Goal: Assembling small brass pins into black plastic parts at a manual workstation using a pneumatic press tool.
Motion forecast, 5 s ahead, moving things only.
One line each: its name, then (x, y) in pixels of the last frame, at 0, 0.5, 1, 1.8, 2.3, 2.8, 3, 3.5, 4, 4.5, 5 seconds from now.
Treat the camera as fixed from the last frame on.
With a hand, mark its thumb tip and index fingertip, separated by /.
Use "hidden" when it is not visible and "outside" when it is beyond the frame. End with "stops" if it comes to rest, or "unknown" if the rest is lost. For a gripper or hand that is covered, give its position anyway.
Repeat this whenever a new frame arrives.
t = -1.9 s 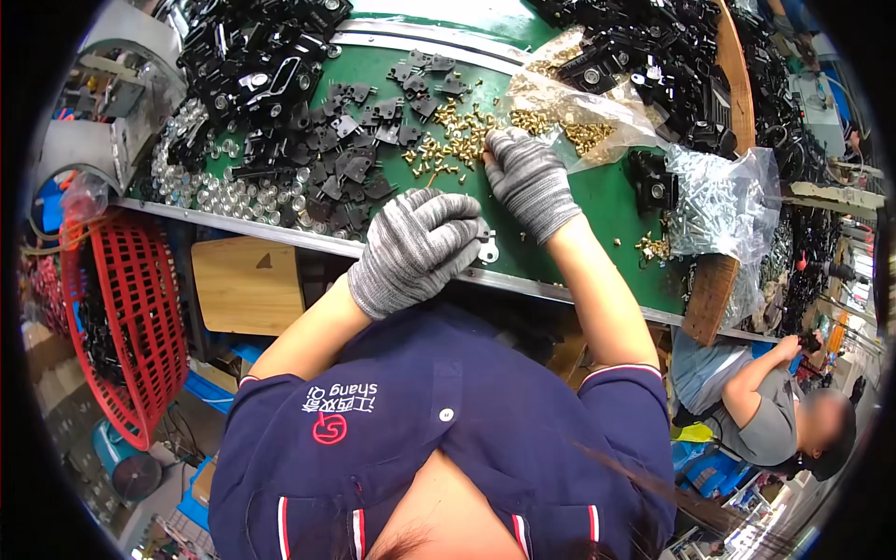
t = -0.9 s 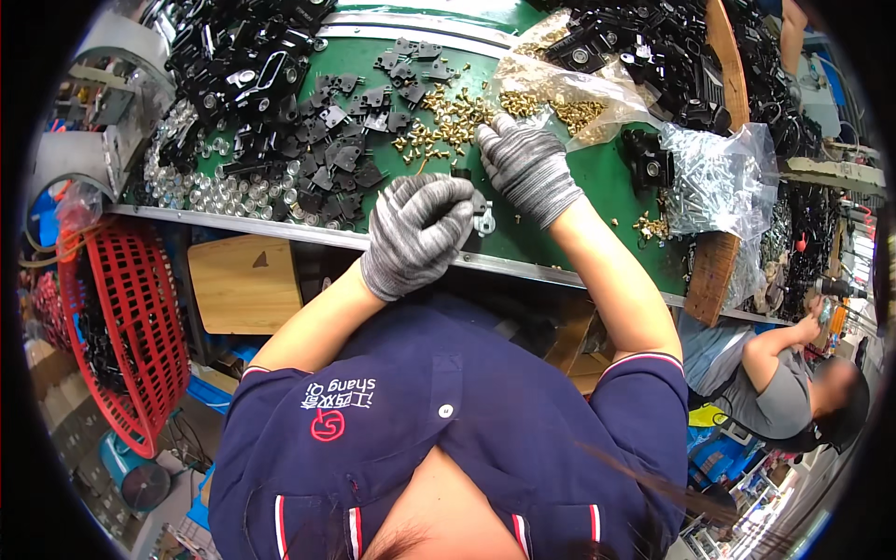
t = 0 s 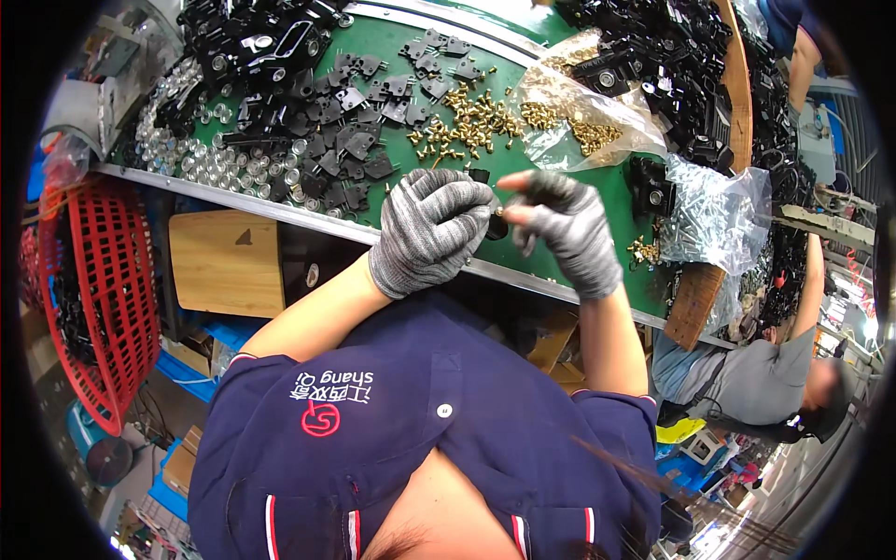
silver pneumatic screwdriver: hidden (702, 98) (652, 160) (601, 118) outside stops
black lever bracket assembly: (489, 217) (494, 217) (490, 216) (485, 219) (609, 131) (607, 58) hidden hidden hidden hidden hidden
black lever bracket assembly: hidden hidden hidden hidden hidden (310, 23) (433, 74) (477, 227) stops
small black plastic switch: hidden hidden hidden hidden hidden hidden hidden hidden hidden (442, 72) (483, 116)
left hand: (478, 223)/(487, 212) (484, 221)/(490, 217) (484, 223)/(491, 214) (474, 218)/(483, 214) (358, 114)/(363, 72) (331, 44)/(329, 4) (432, 125)/(439, 27) (443, 183)/(450, 145) (430, 104)/(441, 87) (425, 95)/(434, 73) (478, 117)/(494, 103)
right hand: (516, 200)/(513, 189) (580, 99)/(616, 36) (526, 163)/(559, 114) (495, 180)/(530, 92) (615, 153)/(629, 126) (630, 61)/(636, 36) (470, 193)/(490, 112) (508, 181)/(518, 143) (493, 134)/(500, 128) (507, 124)/(510, 126) (489, 118)/(486, 126)

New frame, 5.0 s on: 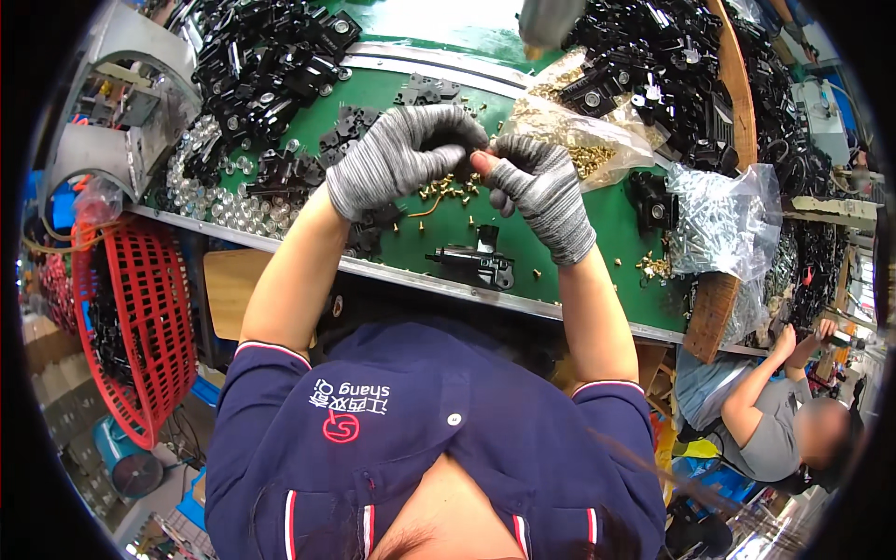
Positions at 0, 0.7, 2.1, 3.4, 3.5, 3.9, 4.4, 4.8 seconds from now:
silver pneumatic screwdriver: (552, 14) (552, 14) (621, 59) (622, 208) (630, 194) (594, 83) stops
black lever bracket assembly: (479, 260) (491, 272) (496, 265) (500, 267) (495, 265) (579, 129) hidden hidden
black lever bracket assembly: hidden hidden hidden hidden hidden hidden (356, 21) (465, 182)
small black plastic switch: (472, 154) (499, 269) (500, 259) hidden hidden hidden hidden hidden
small brass screw: (486, 151) hidden (507, 261) hidden hidden hidden hidden hidden
left hand: (466, 156)/(481, 141) (485, 277)/(497, 257) (493, 268)/(496, 263) (497, 273)/(501, 260) (486, 274)/(493, 258) (375, 73)/(369, 45) (343, 35)/(344, 9) (467, 205)/(487, 154)
right hand: (477, 155)/(478, 162) (502, 287)/(512, 267) (538, 78)/(591, 22) (516, 235)/(539, 140) (538, 245)/(567, 145) (580, 149)/(590, 121) (548, 63)/(547, 30) (450, 214)/(457, 135)

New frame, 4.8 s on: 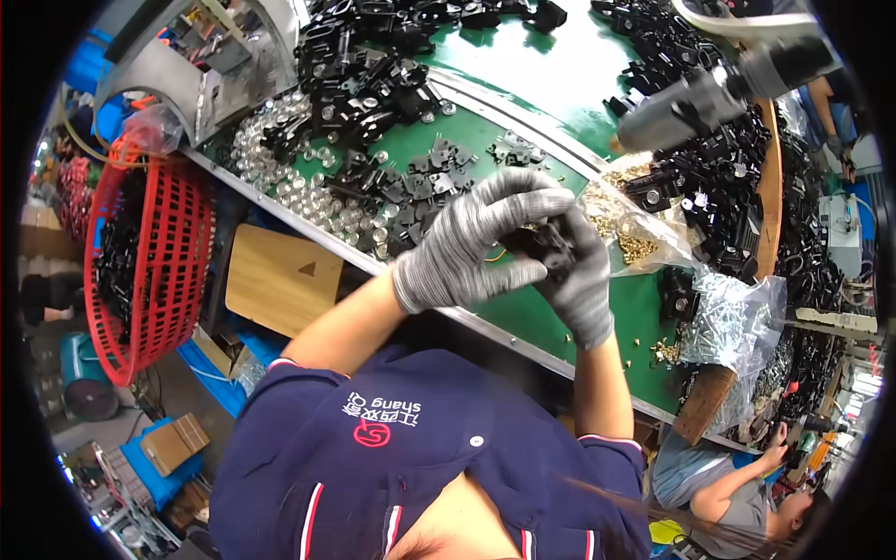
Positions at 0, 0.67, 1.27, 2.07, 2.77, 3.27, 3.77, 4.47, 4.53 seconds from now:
silver pneumatic screwdriver: (682, 112) (682, 112) (682, 112) (682, 112) (682, 112) (682, 112) (682, 112) (678, 321) (671, 318)
black lever bracket assembly: (540, 245) (521, 313) (521, 313) (532, 320) (527, 324) (528, 309) (532, 317) stops
small black plastic switch: hidden hidden (521, 149) (542, 303) (538, 312) (538, 311) (537, 313) hidden hidden
small brass screw: hidden hidden (560, 197) hidden hidden (547, 313) stops
left hand: (539, 265)/(572, 228) (502, 292)/(523, 259) (499, 155)/(523, 137) (524, 318)/(538, 303) (525, 323)/(535, 312) (522, 322)/(532, 314) (525, 320)/(530, 315) (529, 327)/(533, 321) (529, 327)/(533, 321)
right hand: (513, 267)/(539, 201) (551, 227)/(544, 208) (557, 203)/(557, 197) (544, 325)/(557, 311) (522, 333)/(545, 312) (555, 314)/(552, 308) (555, 315)/(554, 299) (582, 314)/(607, 268) (575, 311)/(591, 281)

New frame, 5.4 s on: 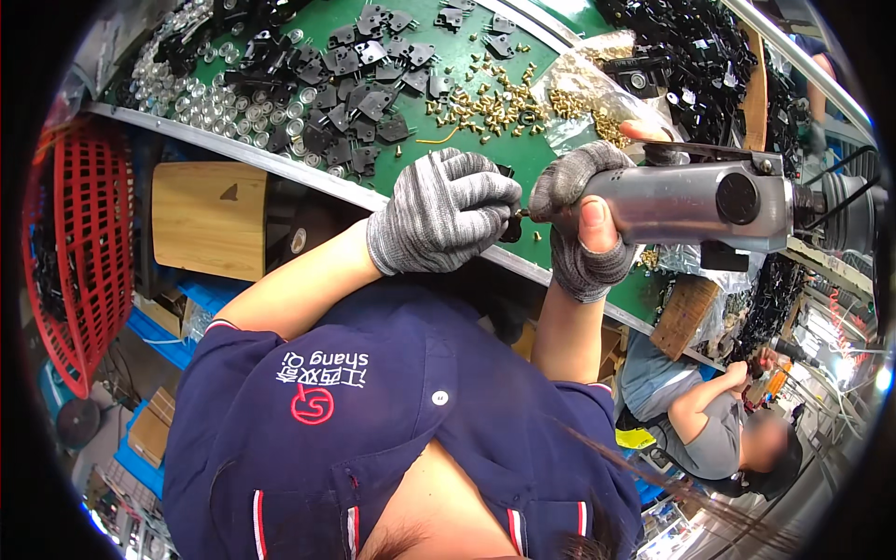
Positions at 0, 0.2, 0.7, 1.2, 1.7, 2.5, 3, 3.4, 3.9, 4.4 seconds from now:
silver pneumatic screwdriver: (682, 204) (686, 201) (679, 202) (670, 187) outside stops
black lever bracket assembly: (507, 216) (506, 216) (505, 217) (504, 222) (485, 202) hidden hidden hidden hidden hidden
black lever bracket assembly: hidden hidden hidden hidden hidden outside (507, 196) stops
left hand: (495, 229)/(500, 222) (493, 227)/(499, 220) (491, 228)/(501, 221) (489, 229)/(502, 223) outside outside (475, 233)/(522, 182) (457, 186)/(495, 160) (487, 55)/(505, 47) (490, 61)/(500, 45)
right hand: (569, 207)/(571, 185) (594, 208)/(587, 167) (569, 209)/(566, 186) (551, 206)/(591, 135) (497, 209)/(513, 156) (484, 96)/(495, 47) (483, 213)/(523, 166) (538, 191)/(555, 166) (511, 128)/(520, 122) (541, 131)/(535, 124)

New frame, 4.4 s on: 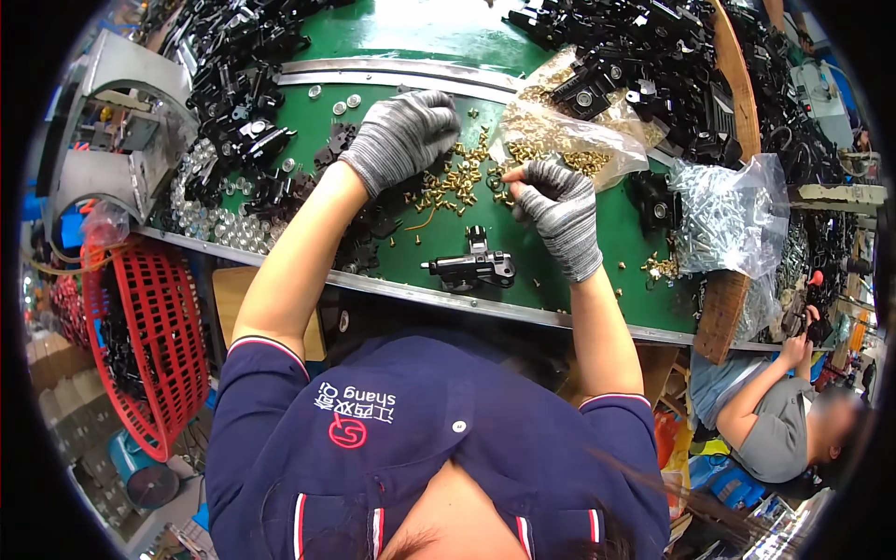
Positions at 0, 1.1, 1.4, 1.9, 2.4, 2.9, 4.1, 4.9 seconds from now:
black lever bracket assembly: (473, 265) (496, 283) (478, 245) (496, 276) (480, 248) (471, 247) (484, 228) (487, 230)
small black plastic switch: (452, 129) (494, 265) (487, 217) (486, 230) (479, 237) (473, 244) (483, 219) (490, 219)
small brass screw: (503, 178) hidden hidden hidden hidden hidden (496, 220) (499, 203)
left hand: (451, 136)/(454, 118) (476, 272)/(485, 258) (477, 226)/(483, 210) (475, 236)/(487, 220) (477, 241)/(495, 224) (465, 220)/(479, 204) (469, 239)/(472, 225) (473, 222)/(473, 210)
right hand: (509, 186)/(503, 181) (487, 293)/(499, 276) (493, 250)/(501, 245) (521, 267)/(521, 273) (495, 246)/(486, 230) (477, 262)/(485, 240) (502, 237)/(501, 222) (503, 210)/(498, 204)

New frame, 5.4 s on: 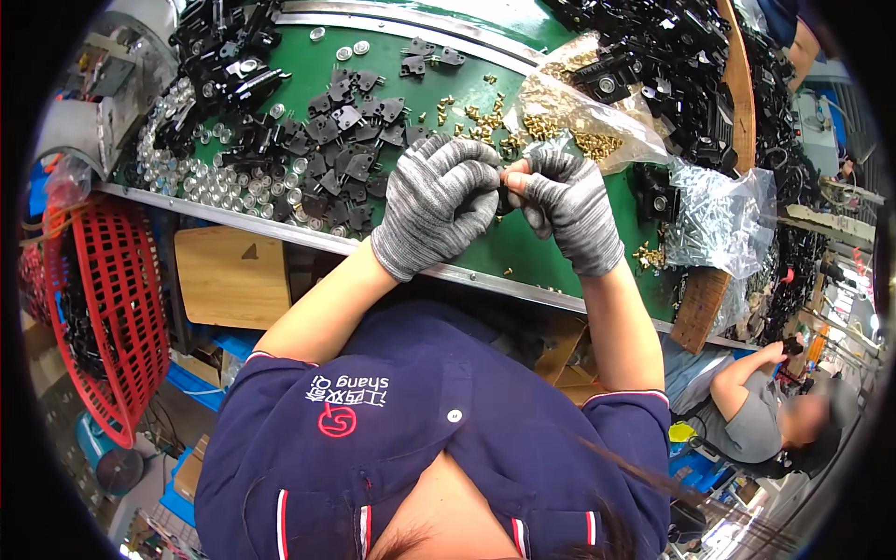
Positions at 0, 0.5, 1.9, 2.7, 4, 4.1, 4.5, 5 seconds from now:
silver pneumatic screwdriver: hidden (681, 62) (630, 104) outside outside outside outside hidden
black lever bracket assembly: (498, 200) (501, 195) (500, 205) (737, 43) hidden hidden hidden hidden
black lever bracket assembly: hidden hidden hidden (262, 47) (498, 221) (496, 222) (483, 219) (483, 231)
black lever bracket assembly: hidden hidden hidden hidden hidden hidden (371, 3) (354, 48)
left hand: (485, 189)/(491, 180) (493, 190)/(496, 181) (488, 196)/(494, 187) (280, 84)/(286, 39) outside outside (358, 22)/outside (347, 64)/(335, 40)
right hand: (504, 182)/(501, 180) (573, 69)/(650, 29) (521, 139)/(547, 67) (729, 49)/(745, 35) (489, 240)/(510, 188) (486, 239)/(506, 187) (481, 240)/(503, 188) (476, 243)/(503, 195)

